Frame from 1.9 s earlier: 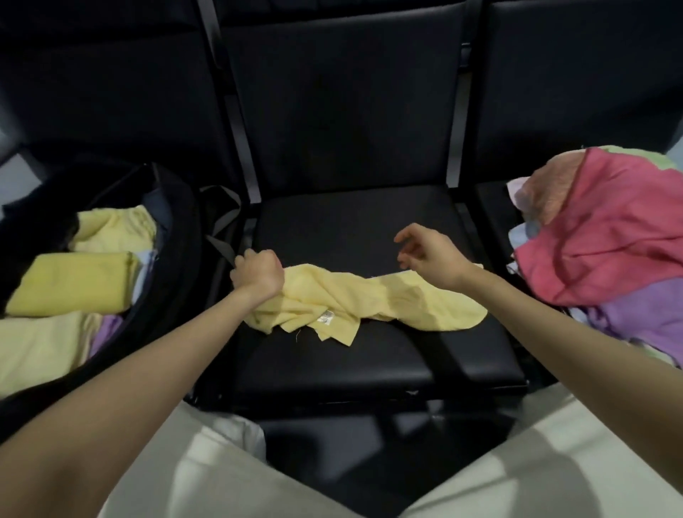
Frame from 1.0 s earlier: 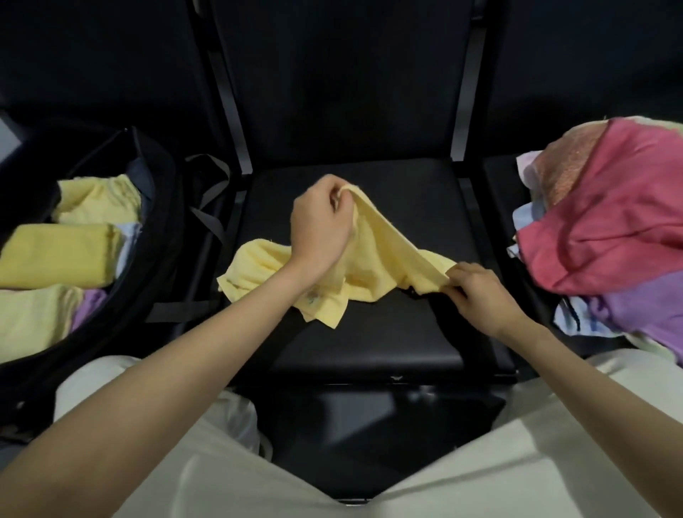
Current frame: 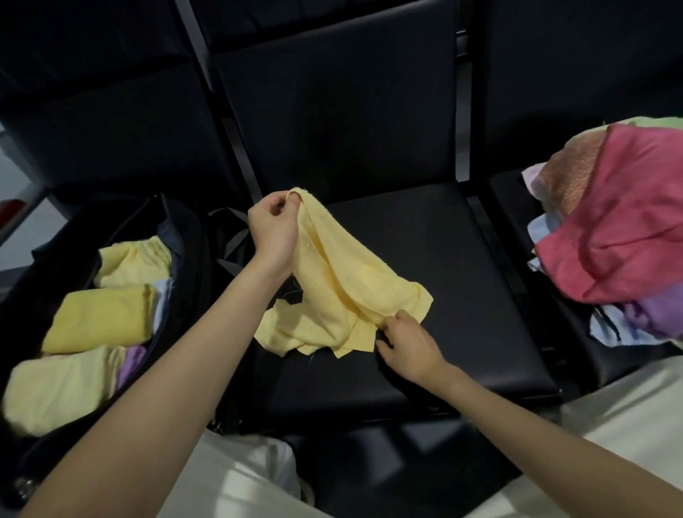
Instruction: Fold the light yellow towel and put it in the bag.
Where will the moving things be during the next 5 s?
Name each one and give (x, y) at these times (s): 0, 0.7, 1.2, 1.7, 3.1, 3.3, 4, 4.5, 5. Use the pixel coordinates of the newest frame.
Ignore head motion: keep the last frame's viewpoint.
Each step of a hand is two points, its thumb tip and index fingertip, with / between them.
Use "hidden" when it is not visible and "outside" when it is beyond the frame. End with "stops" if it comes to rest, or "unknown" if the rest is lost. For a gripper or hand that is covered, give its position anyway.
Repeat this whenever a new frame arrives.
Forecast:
light yellow towel: (341, 286) (318, 302) (334, 273) (338, 263) (369, 308) (365, 303) (366, 295) (381, 302) (338, 312)
left hand: (292, 194)/(306, 196) (225, 242)/(232, 238) (128, 169)/(135, 155) (155, 142)/(164, 146) (309, 390)/(307, 376) (401, 390)/(393, 355) (425, 342)/(423, 341) (445, 374)/(439, 374) (311, 369)/(296, 381)
right hand: (380, 335)/(383, 330) (408, 290)/(418, 300) (452, 167)/(462, 173) (476, 136)/(463, 128) (456, 363)/(454, 359) (453, 363)/(462, 355) (436, 236)/(453, 237) (452, 235)/(464, 232) (339, 215)/(342, 208)

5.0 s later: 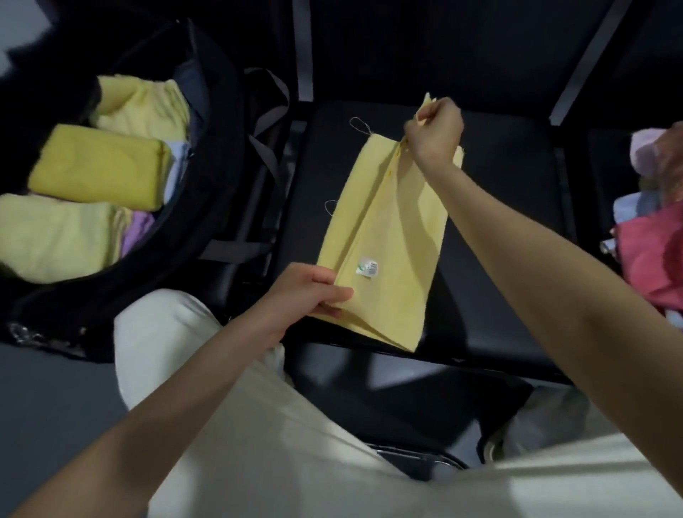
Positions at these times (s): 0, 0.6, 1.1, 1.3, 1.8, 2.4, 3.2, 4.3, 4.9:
light yellow towel: (390, 240) (374, 232) (376, 225) (378, 240) (379, 240) (379, 237) (378, 254) (181, 128) (142, 104)
left hand: (351, 294)/(336, 304) (303, 314)/(314, 293) (319, 312)/(326, 295) (339, 330)/(338, 318) (351, 261)/(341, 237) (338, 300)/(341, 288) (352, 234)/(332, 209) (99, 103)/(88, 97) (65, 72)/(58, 61)
right hand: (416, 123)/(424, 114) (372, 228)/(374, 226) (407, 343)/(403, 327) (415, 347)/(418, 341) (427, 265)/(437, 258) (433, 320)/(428, 300) (430, 231)/(445, 216) (178, 104)/(190, 90) (151, 108)/(121, 79)

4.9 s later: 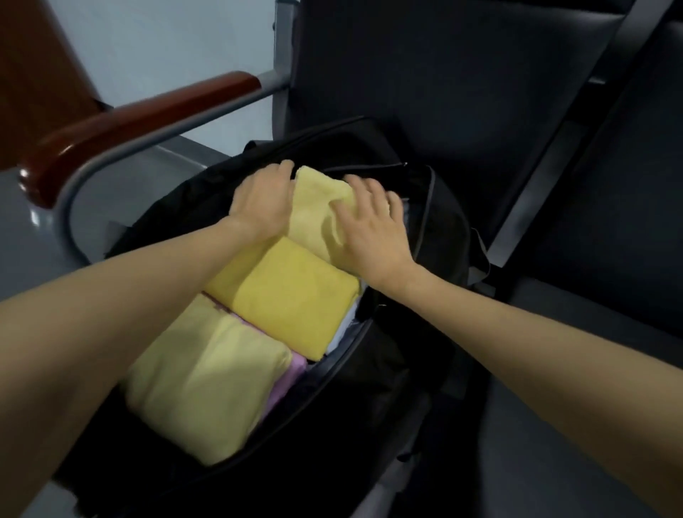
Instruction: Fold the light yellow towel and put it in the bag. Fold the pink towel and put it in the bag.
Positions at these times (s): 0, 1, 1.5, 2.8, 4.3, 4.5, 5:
light yellow towel: (318, 211) (348, 226) (355, 232) stops
left hand: (293, 180)/(289, 168) (331, 260)/(329, 224) outside outside outside outside outside
right hand: (353, 235)/(342, 202) (446, 303)/(426, 256) outside unknown

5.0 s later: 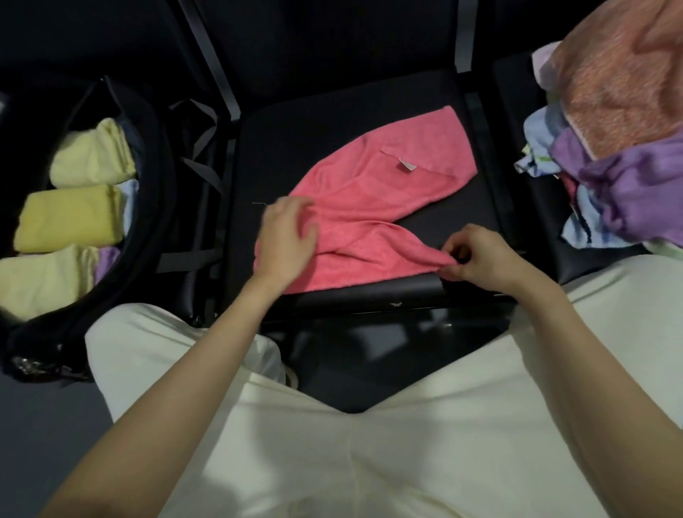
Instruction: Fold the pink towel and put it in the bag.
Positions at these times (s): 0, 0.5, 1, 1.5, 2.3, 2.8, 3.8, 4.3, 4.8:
pink towel: (368, 203) (375, 198) (376, 201) (373, 209) (373, 206) (375, 197) (366, 203) (333, 205) (243, 101)
left hand: (311, 225)/(311, 204) (372, 230)/(368, 226) (351, 235)/(336, 237) (323, 250)/(310, 263) (375, 170)/(375, 166) (398, 165)/(395, 157) (282, 244)/(279, 241) (163, 192)/(164, 184) outside
right hand: (439, 273)/(442, 262) (446, 225)/(447, 217) (472, 219)/(472, 218) (445, 175)/(448, 175) (414, 171)/(416, 169) (421, 157)/(427, 155) (455, 155)/(457, 149) (531, 80)/(524, 79) outside

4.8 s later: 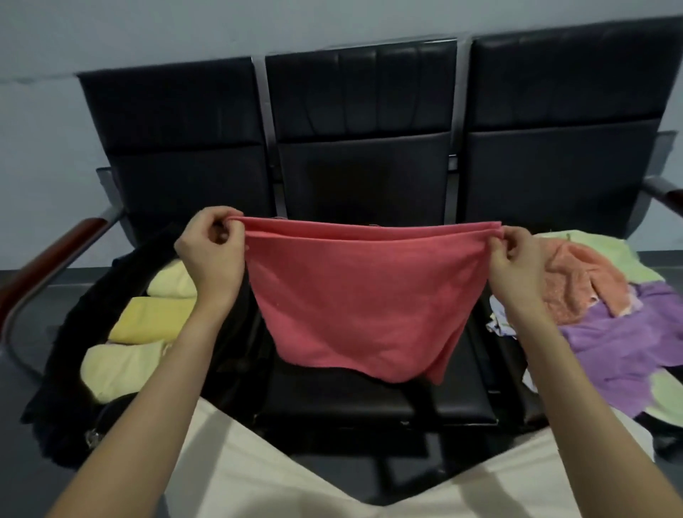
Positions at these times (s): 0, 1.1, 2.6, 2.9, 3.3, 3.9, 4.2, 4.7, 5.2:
pink towel: (368, 297) (368, 256) (355, 328) (355, 330) (356, 330) (324, 336) (322, 337) (329, 338) (339, 345)
left hand: (230, 222)/(242, 215) (267, 256)/(277, 253) (401, 369)/(397, 376) (407, 374)/(391, 382) (400, 383)/(387, 391) (288, 387)/(289, 393) (271, 388)/(269, 387) (288, 427)/(298, 390) (311, 408)/(310, 405)
right hand: (496, 234)/(489, 231) (459, 256)/(457, 253) (422, 306)/(438, 307) (429, 301)/(441, 303) (428, 285)/(430, 288) (324, 280)/(328, 277) (322, 303)/(324, 297) (355, 433)/(346, 400) (375, 391)/(378, 387)

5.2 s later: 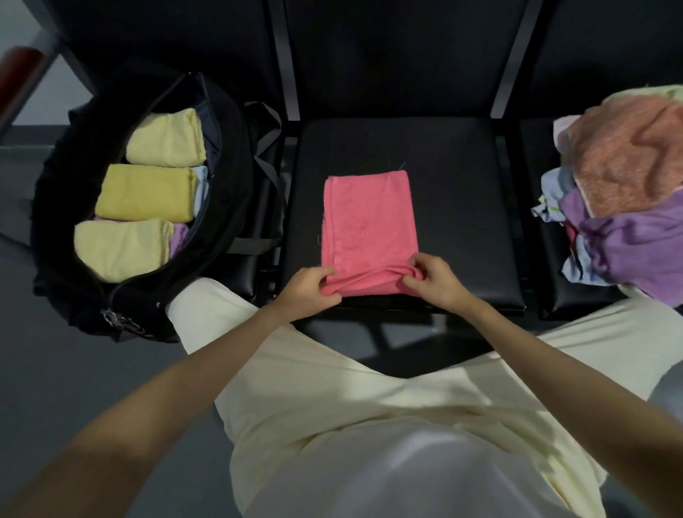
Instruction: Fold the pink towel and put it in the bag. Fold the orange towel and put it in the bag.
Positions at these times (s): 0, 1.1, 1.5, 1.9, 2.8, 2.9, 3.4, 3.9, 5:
pink towel: (369, 233) (373, 223) (377, 256) (375, 254) (129, 218) (117, 228) (102, 240) (95, 247) hidden
orange towel: (630, 153) (630, 153) (630, 153) (630, 153) (630, 153) (630, 153) (630, 153) (630, 153) (651, 155)
left hand: (335, 294)/(334, 292) (339, 273)/(332, 271) (342, 245)/(336, 239) (342, 249)/(325, 239) (103, 214)/(92, 225) (92, 227)/(84, 240) (62, 244)/(42, 233) (261, 202)/(241, 173) (634, 172)/(656, 136)
right hand: (403, 280)/(409, 278) (411, 268)/(405, 249) (415, 235)/(425, 246) (404, 240)/(418, 244) (165, 206)/(186, 193) (148, 214)/(168, 201) (148, 241)/(156, 214) (336, 219)/(345, 179) outside

